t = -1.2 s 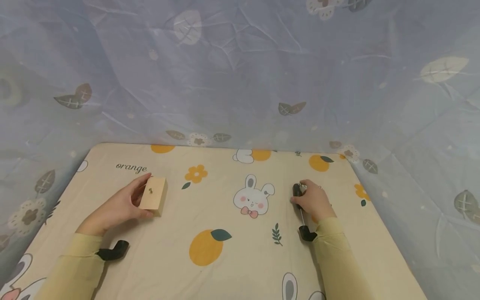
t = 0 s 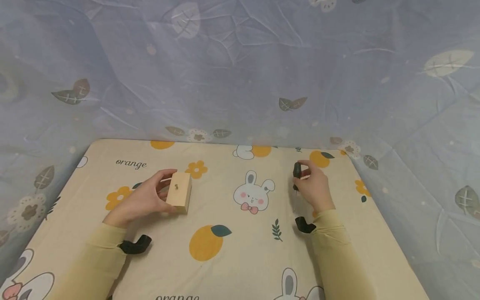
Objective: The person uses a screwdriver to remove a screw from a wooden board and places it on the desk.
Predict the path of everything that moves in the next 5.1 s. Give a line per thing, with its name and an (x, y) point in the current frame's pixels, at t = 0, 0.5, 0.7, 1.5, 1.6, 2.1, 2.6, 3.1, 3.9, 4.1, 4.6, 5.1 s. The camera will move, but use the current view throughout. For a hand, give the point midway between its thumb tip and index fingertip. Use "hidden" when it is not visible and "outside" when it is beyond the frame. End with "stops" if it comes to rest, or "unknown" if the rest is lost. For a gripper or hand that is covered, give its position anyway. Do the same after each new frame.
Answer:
small wooden block with screw: (179, 192) (208, 196) (218, 201) (234, 205) stops
black-handled screwdriver: (297, 177) (286, 163) (275, 160) (243, 178) (242, 178) (241, 179) (238, 182) (237, 183) (237, 180) stops
left hand: (177, 190) (205, 194) (216, 198) (232, 203) stops
right hand: (295, 169) (287, 154) (277, 152) (244, 171) (243, 171) (241, 174) (238, 177) (233, 180) (232, 175) (233, 174) stops

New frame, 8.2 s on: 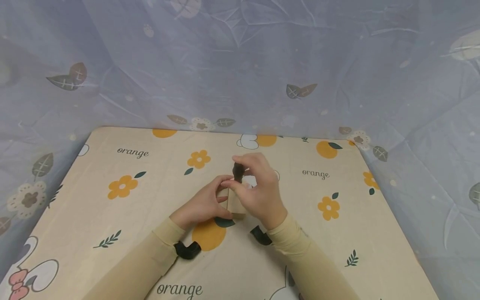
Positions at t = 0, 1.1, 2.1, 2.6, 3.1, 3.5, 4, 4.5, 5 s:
right hand: (229, 170) (232, 166) (237, 164) (232, 166) (235, 165) (236, 164) (234, 165) (236, 164) (232, 164)

